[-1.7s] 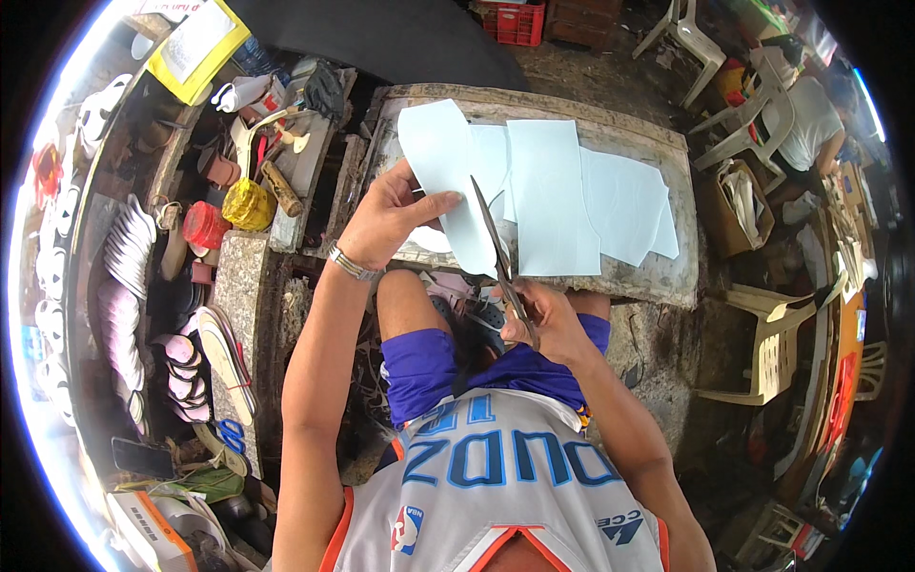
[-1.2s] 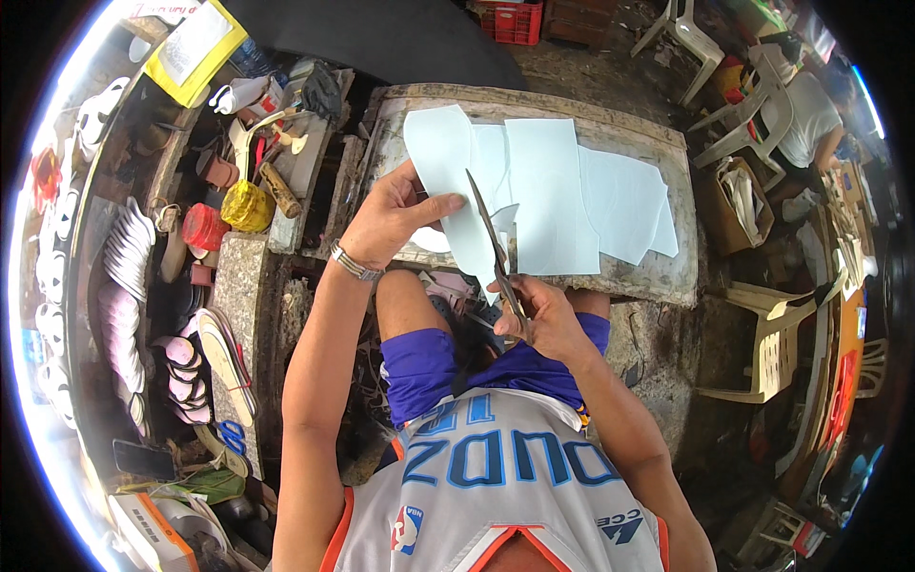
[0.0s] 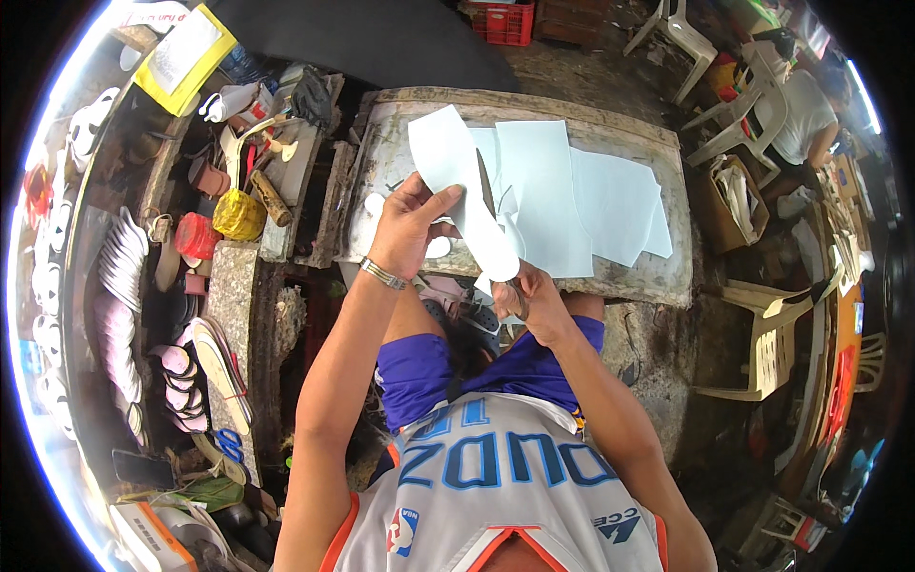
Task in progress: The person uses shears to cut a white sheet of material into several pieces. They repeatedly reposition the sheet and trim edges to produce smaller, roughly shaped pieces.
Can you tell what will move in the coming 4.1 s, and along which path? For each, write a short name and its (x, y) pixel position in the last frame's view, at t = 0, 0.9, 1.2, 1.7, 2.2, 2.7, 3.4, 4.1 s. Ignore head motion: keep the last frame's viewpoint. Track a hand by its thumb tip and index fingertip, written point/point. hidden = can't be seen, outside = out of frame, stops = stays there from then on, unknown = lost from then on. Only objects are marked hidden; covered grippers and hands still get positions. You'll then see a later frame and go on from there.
large metal shears: (508, 286) (508, 276) (507, 275) (509, 276) (501, 215) (501, 223) (507, 220) (509, 222)
white insole-shaped sheet piece: (460, 190) (464, 185) (466, 187) (471, 189) (474, 194) (472, 196) (472, 211) (472, 218)
left hand: (456, 189)/(455, 176) (465, 188)/(463, 177) (468, 189)/(465, 181) (473, 195)/(465, 177) (477, 205)/(471, 185) (473, 207)/(467, 183) (474, 228)/(465, 194) (471, 236)/(464, 200)
right hand: (493, 293)/(488, 277) (490, 282)/(489, 268) (484, 285)/(483, 269) (483, 282)/(483, 269) (491, 271)/(491, 266) (492, 278)/(494, 267) (510, 259)/(496, 257) (503, 263)/(498, 252)

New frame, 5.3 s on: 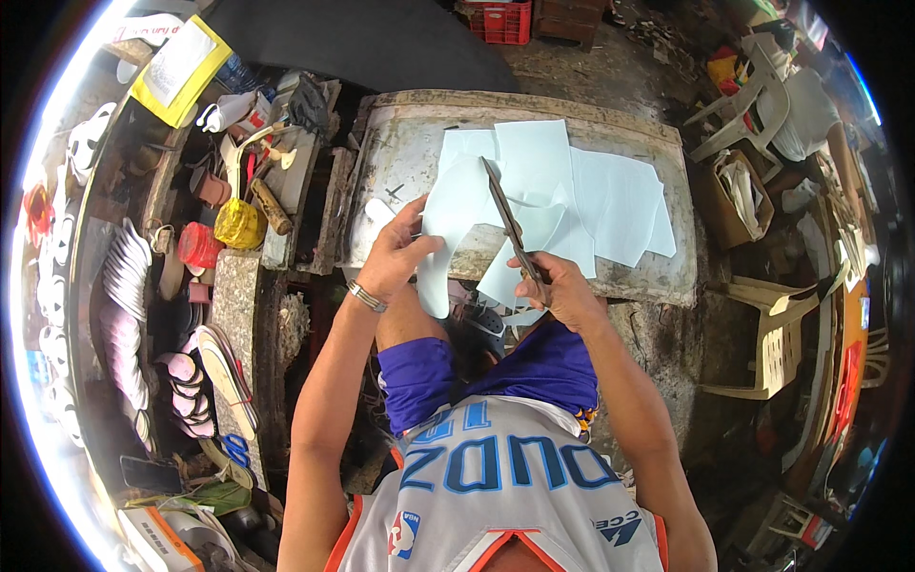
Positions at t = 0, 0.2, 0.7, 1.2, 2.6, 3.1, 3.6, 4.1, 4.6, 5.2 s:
large metal shears: (512, 233) (514, 236) (512, 243) (509, 233) (513, 245) (511, 254) (511, 265) (510, 271) (508, 271) (551, 247)
white insole-shaped sheet piece: (449, 222) (445, 222) (441, 225) (439, 231) (430, 236) (421, 241) (414, 245) (409, 248) (411, 254) (377, 208)
left hand: (439, 242)/(435, 199) (434, 242)/(432, 198) (435, 232)/(436, 203) (440, 242)/(439, 213) (426, 243)/(435, 216) (417, 245)/(431, 219) (412, 247)/(430, 223) (408, 248)/(430, 226) (412, 253)/(435, 233) (380, 195)/(377, 189)
right hand: (510, 289)/(511, 269) (511, 292)/(513, 272) (512, 298)/(509, 278) (514, 284)/(505, 267) (519, 304)/(519, 276) (525, 316)/(523, 287) (531, 327)/(524, 294) (532, 331)/(524, 299) (527, 330)/(519, 299) (544, 288)/(557, 279)

